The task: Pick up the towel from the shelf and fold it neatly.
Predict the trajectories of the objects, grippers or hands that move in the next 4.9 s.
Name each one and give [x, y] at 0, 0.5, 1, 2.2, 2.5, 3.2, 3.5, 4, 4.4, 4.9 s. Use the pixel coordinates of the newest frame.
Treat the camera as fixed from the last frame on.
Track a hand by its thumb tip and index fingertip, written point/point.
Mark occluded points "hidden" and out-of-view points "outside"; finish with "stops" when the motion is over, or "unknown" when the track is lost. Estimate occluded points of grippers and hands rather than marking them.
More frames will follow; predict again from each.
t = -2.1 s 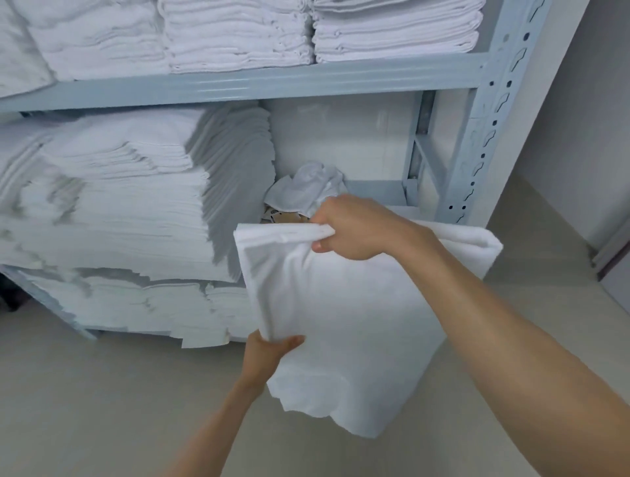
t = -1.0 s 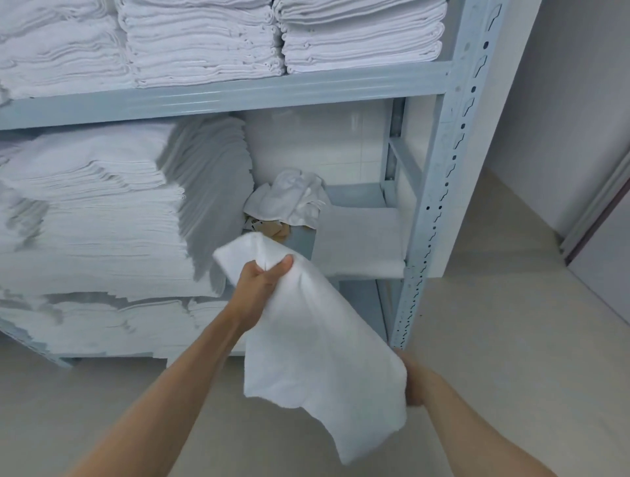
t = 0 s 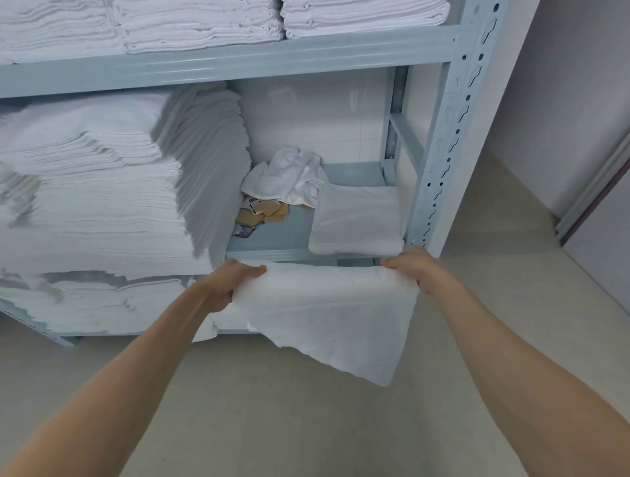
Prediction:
white towel: [330, 313] [336, 333] [341, 336] [312, 337] [305, 336] [329, 221] [349, 113] [352, 207] stops
left hand: [265, 271]/[263, 282] [296, 283]/[288, 271] [308, 311]/[297, 283] [261, 302]/[257, 298] [259, 299]/[254, 293] [287, 184]/[280, 182] [301, 122]/[300, 119] [313, 237]/[323, 230] [321, 231]/[313, 232] [317, 229]/[312, 216]
right hand: [380, 265]/[390, 265] [390, 292]/[395, 280] [390, 307]/[391, 286] [371, 303]/[379, 295] [370, 306]/[373, 296] [380, 183]/[383, 175] [410, 112]/[404, 99] [397, 241]/[397, 232] [391, 234]/[404, 234] [392, 231]/[392, 217]

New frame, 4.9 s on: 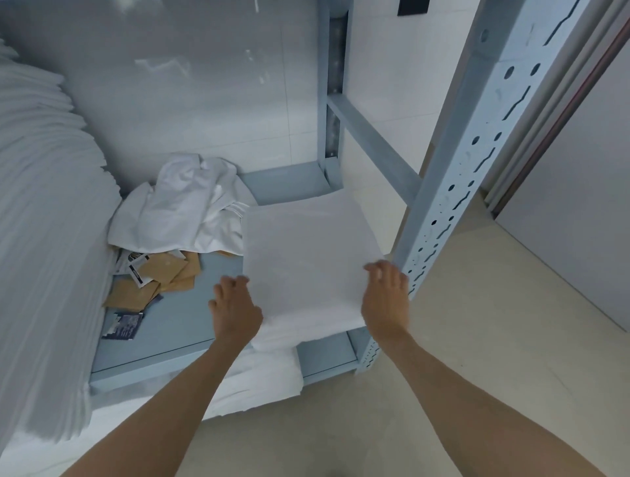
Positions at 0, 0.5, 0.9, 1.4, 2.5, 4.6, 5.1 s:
white towel: [310, 268] [439, 448] stops
white towel: [184, 208] [184, 208] [184, 208] [184, 208] [172, 201] hidden hidden
left hand: [256, 309]/[242, 285] [297, 304]/[285, 279] [264, 258]/[262, 267] [151, 268]/[158, 272] [161, 265]/[162, 262] unknown
right hand: [378, 293]/[372, 270] [333, 294]/[340, 268] [299, 258]/[310, 254] [242, 258]/[248, 244] [175, 237]/[174, 232] unknown

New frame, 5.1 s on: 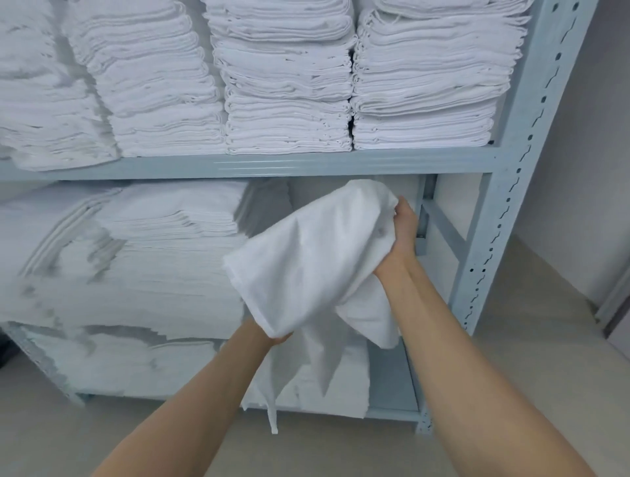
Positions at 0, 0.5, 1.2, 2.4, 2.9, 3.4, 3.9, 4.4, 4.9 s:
white towel: hidden [348, 394] [420, 454] outside [408, 476] [391, 471] [376, 475] outside outside

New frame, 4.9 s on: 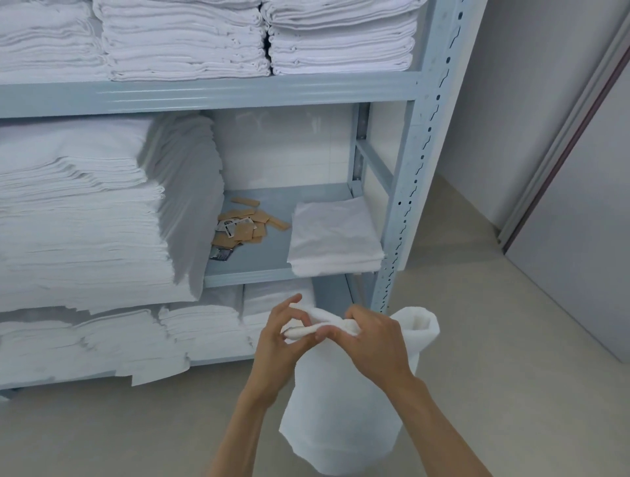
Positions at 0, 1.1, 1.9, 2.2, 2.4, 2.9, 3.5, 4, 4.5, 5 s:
white towel: [345, 398] [383, 401] [336, 366] [338, 368] [310, 366] [294, 298] [328, 297] [333, 262] [348, 305] [341, 318]
left hand: [326, 330]/[311, 324] [354, 334]/[362, 329] [289, 302]/[292, 294] [311, 290]/[313, 280] [275, 273]/[208, 220] [270, 356]/[253, 313] [289, 303]/[274, 328] [319, 324]/[317, 315] [362, 330]/[344, 320] [266, 307]/[275, 290]
right hand: [321, 325]/[349, 331] [388, 320]/[395, 330] [430, 320]/[417, 296] [327, 309]/[331, 288] [308, 282]/[339, 287] [272, 206]/[299, 213] [320, 198]/[327, 205] [324, 195]/[330, 208] [351, 186]/[339, 174] [363, 192]/[350, 171]

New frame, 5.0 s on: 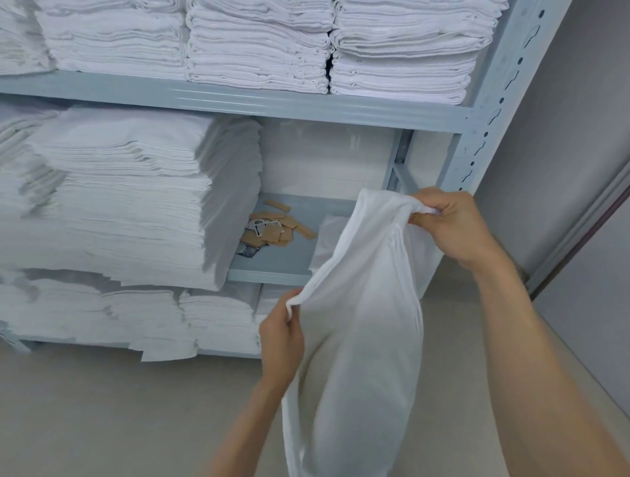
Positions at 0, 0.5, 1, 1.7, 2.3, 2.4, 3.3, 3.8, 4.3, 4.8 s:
white towel: [362, 329] [354, 308] [353, 286] [346, 309] [327, 348] [320, 366] [320, 327] [329, 341] [290, 347] [293, 351]
left hand: [290, 307]/[302, 292] [313, 327]/[318, 339] [355, 328]/[326, 302] [309, 323]/[306, 317] [336, 298]/[337, 300] [326, 283]/[327, 294] [219, 261]/[234, 264] [265, 288]/[268, 266] [248, 270]/[251, 273] [242, 291]/[240, 299]
right hand: [403, 213]/[394, 192] [364, 204]/[356, 201] [341, 200]/[350, 215] [360, 193]/[363, 196] [359, 284]/[376, 275] [366, 312]/[362, 332] [373, 254]/[392, 279] [406, 264]/[392, 258] [378, 276]/[367, 282] [361, 289]/[367, 308]

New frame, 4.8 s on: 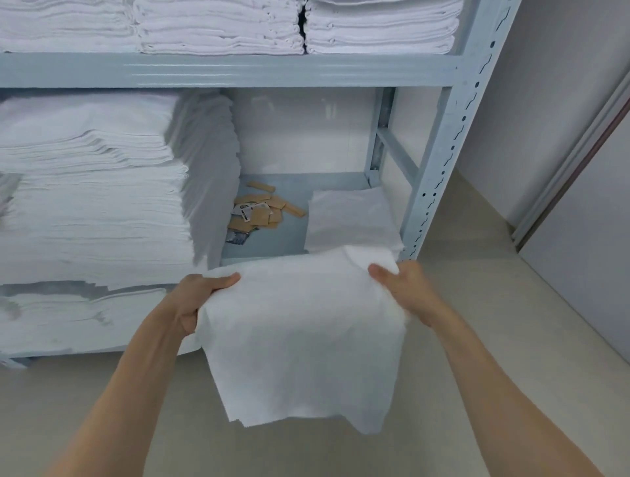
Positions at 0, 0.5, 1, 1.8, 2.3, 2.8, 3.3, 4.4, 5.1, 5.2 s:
white towel: [305, 336] [315, 298] [314, 333] [339, 275] [348, 147] [352, 216] [352, 218] [351, 211] stops
left hand: [243, 282]/[242, 290] [245, 271]/[231, 238] [270, 290]/[272, 260] [302, 246]/[290, 241] [313, 106]/[301, 109] [310, 252]/[321, 241] [316, 229]/[309, 224] [353, 224]/[349, 216] [345, 234]/[337, 223] [350, 253]/[342, 230]
right hand: [368, 264]/[376, 282] [375, 220]/[384, 239] [374, 316]/[374, 269] [388, 253]/[394, 245] [399, 110]/[403, 98] [394, 244]/[386, 228] [391, 226]/[396, 221] [369, 215]/[376, 205] [366, 214]/[381, 203] [366, 213]/[381, 203]

